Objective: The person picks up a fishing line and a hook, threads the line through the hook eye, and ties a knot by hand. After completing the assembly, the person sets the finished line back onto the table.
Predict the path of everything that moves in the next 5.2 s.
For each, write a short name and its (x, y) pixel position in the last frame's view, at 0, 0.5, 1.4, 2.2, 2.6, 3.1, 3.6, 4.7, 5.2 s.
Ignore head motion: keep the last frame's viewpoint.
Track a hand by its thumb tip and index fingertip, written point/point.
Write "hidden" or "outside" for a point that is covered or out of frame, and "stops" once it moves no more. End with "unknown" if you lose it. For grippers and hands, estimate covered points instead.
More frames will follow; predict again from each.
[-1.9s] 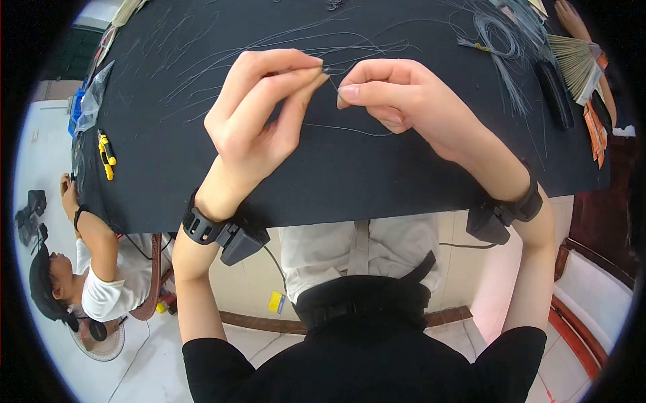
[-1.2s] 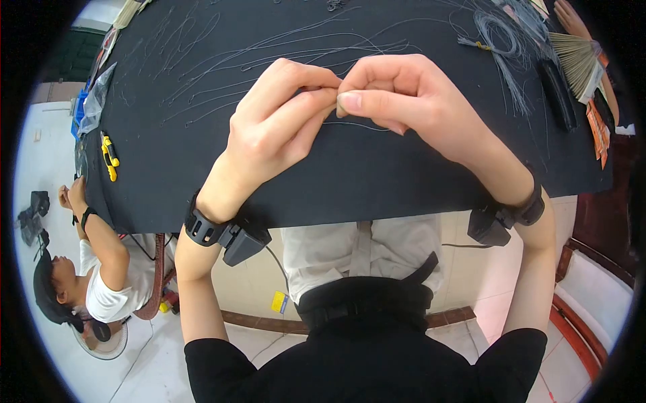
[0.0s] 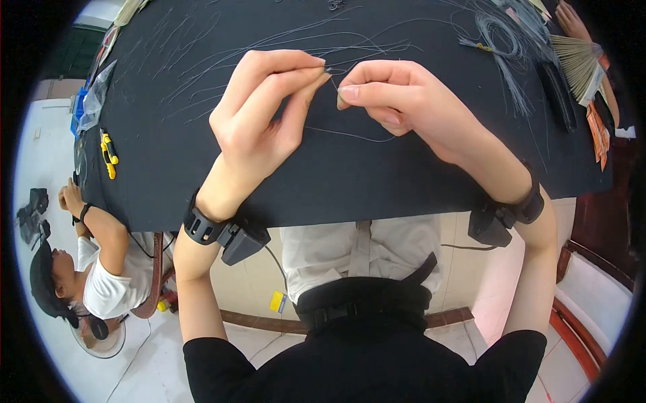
grey fishing line with hook: (376, 140) (375, 133) (380, 125) (377, 128) (373, 137) (357, 125) (352, 139) (360, 133) (360, 130)
left hand: (314, 78)/(315, 70) (316, 81)/(322, 73) (340, 102)/(341, 93) (338, 109)/(338, 99) (324, 96)/(325, 85) (295, 60)/(291, 51) (316, 76)/(316, 70) (330, 82)/(335, 66) (333, 85)/(339, 70)
right hand: (350, 96)/(341, 108) (354, 96)/(346, 109) (360, 76)/(351, 98) (355, 73)/(344, 90) (339, 91)/(332, 101) (370, 86)/(350, 94) (364, 58)/(344, 71) (360, 69)/(349, 78) (357, 73)/(350, 81)

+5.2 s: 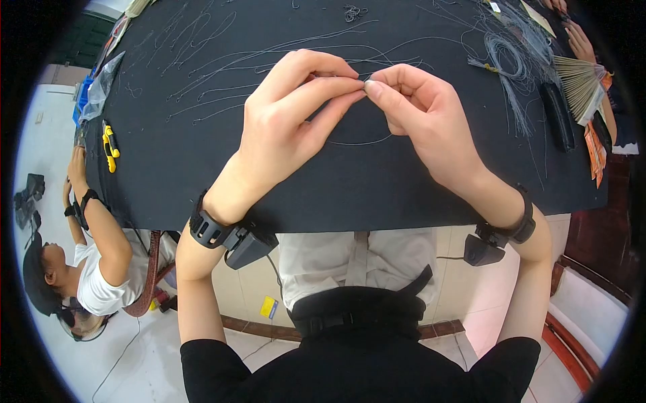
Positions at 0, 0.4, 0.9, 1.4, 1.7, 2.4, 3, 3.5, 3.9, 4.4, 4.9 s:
grey fishing line with hook: (371, 142) (373, 138) (378, 135) (380, 127) (376, 122) (408, 33) (424, 52) (435, 58) stops
left hand: (348, 97)/(356, 83) (347, 94)/(348, 86) (354, 98)/(353, 92) (344, 82)/(345, 84) (349, 84)/(346, 85) (337, 70)/(343, 75) (345, 84)/(352, 87) (345, 91)/(349, 93) (345, 89)/(353, 88) (342, 96)/(352, 86) (342, 91)/(347, 70)
right hand: (373, 87)/(364, 94) (370, 90)/(363, 94) (377, 88)/(370, 95) (403, 53)/(402, 42) (371, 79)/(367, 81) (483, 10)/(472, 8) (520, 14)/(511, 13) (548, 26)/(543, 24) (542, 23)/(536, 23) stops

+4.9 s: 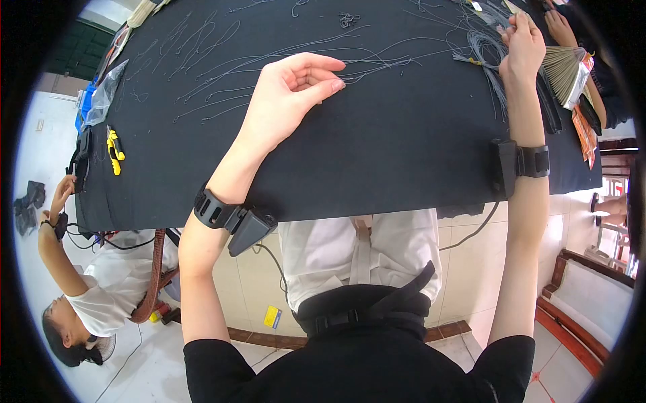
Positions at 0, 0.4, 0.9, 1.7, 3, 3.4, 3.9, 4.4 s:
grey fishing line with hook: (424, 57) (418, 52) (290, 108) (272, 113) stops
grey fishing line: hidden hidden hidden hidden (464, 58) (458, 61) (503, 44) (467, 55)
coiled bundle of grey fishing lines: (489, 61) (489, 61) (489, 61) (492, 62) (473, 57) stops
left hand: (340, 84)/(343, 67) (326, 76)/(323, 69) (184, 151)/(185, 146) (422, 124)/(423, 116) (438, 41)/(438, 45) (436, 41)/(436, 46) (445, 52)/(443, 56) (441, 54)/(442, 54)
right hand: (520, 15)/(514, 16) (519, 15)/(514, 18) (524, 24)/(522, 25) (479, 66)/(481, 59) (472, 66)/(477, 68) (466, 73)/(467, 74) (546, 30)/(536, 23) (480, 57)/(483, 57)

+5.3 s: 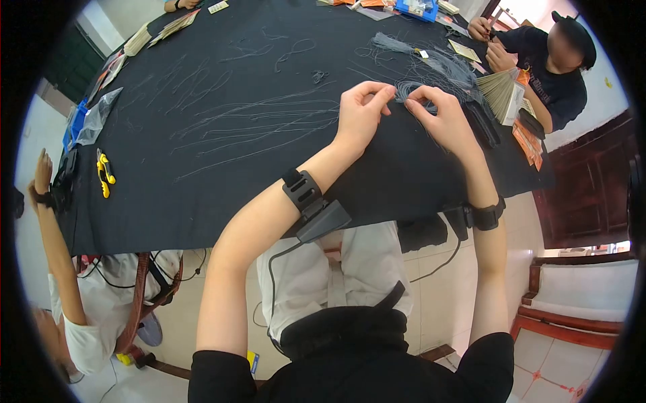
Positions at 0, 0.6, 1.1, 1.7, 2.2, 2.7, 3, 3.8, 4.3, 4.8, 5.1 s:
grey fishing line: (402, 98) (273, 171) (280, 178) (280, 178) (280, 178) (280, 178) (280, 178) (280, 178) (278, 179) (284, 162) (284, 171)
small metal fishing hook: hidden hidden hidden (323, 75) (351, 79) (342, 93) (333, 103) (334, 107) (318, 103) (336, 122) (335, 126)
left hand: (392, 89)/(395, 91) (205, 185)/(207, 189) (174, 193)/(167, 221) (240, 228)/(232, 223) (314, 165)/(307, 161) (332, 116)/(330, 112) (328, 106)/(327, 105) (330, 107)/(333, 108) (315, 101)/(316, 102) (332, 125)/(332, 126) (329, 128)/(328, 130)
right hand: (411, 103)/(413, 102) (380, 159)/(383, 156) (373, 149)/(377, 145) (328, 76)/(331, 72) (353, 76)/(358, 76) (346, 91)/(345, 97) (339, 99)/(335, 105) (339, 106)/(335, 111) (335, 169)/(336, 160) (345, 119)/(343, 112) (341, 125)/(334, 117)

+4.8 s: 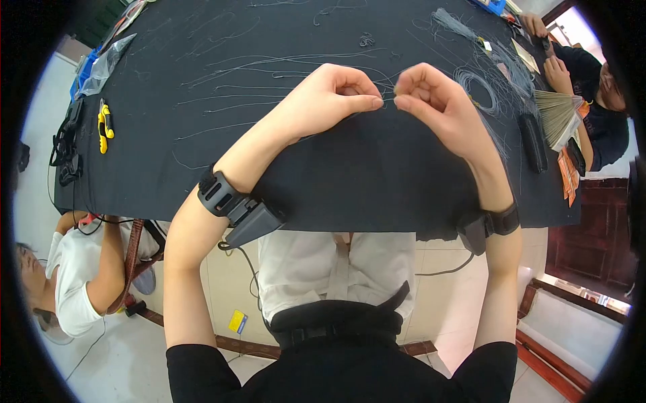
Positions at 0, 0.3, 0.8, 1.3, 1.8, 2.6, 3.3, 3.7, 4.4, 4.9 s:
grey fishing line: (308, 137) (306, 147) (306, 147) (389, 89) (388, 88) (351, 110) (343, 125) stops
small metal fishing hook: (384, 102) (381, 105) (380, 109) (385, 97) (385, 98) (389, 90) stops
left hand: (378, 104)/(377, 105) (374, 106)/(370, 108) (374, 112)/(370, 115) (381, 98)/(380, 103) (381, 101)/(382, 101) (386, 92)/(385, 91) (382, 96)/(380, 95) (385, 95)/(385, 93) (382, 88)/(384, 91) (382, 89)/(384, 93)
right hand: (398, 102)/(395, 92) (390, 106)/(382, 94) (389, 107)/(385, 102) (400, 85)/(398, 82) (399, 85)/(398, 81) (397, 91)/(394, 82) (396, 98)/(394, 88) (399, 89)/(398, 83) stops

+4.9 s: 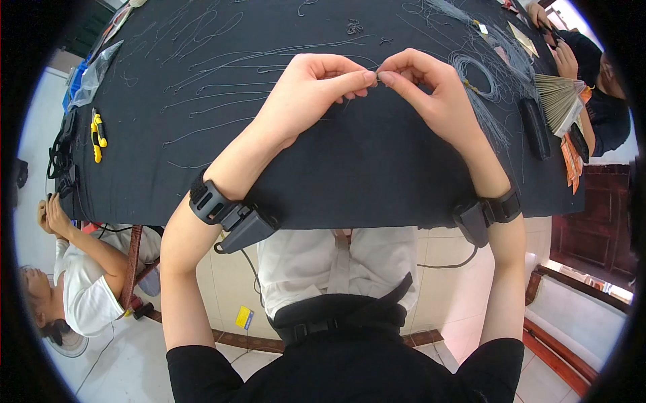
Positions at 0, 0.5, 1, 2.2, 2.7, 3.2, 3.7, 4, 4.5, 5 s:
grey fishing line: (333, 117) (333, 115) (333, 120) (313, 135) (323, 155) (382, 150) (426, 74) (428, 73) (397, 90) (405, 100)
small metal fishing hook: (376, 77) (376, 69) (378, 76) (384, 68) (381, 67) (365, 57) (363, 71) (360, 75) (384, 78) (391, 92)
left hand: (370, 77)/(373, 81) (368, 69)/(373, 76) (371, 76)/(374, 80) (374, 67)/(379, 71) (372, 62)/(378, 69) (358, 55)/(361, 57) (356, 69)/(359, 72) (356, 74)/(358, 75) (372, 83)/(374, 77) (375, 94)/(382, 87)
right hand: (386, 78)/(383, 73) (389, 73)/(387, 67) (388, 80)/(385, 73) (325, 120)/(313, 122) (342, 114)/(330, 133) (420, 93)/(407, 113) (509, 40)/(493, 21) (460, 15)/(448, 8) (402, 49)/(390, 53) (396, 78)/(387, 88)

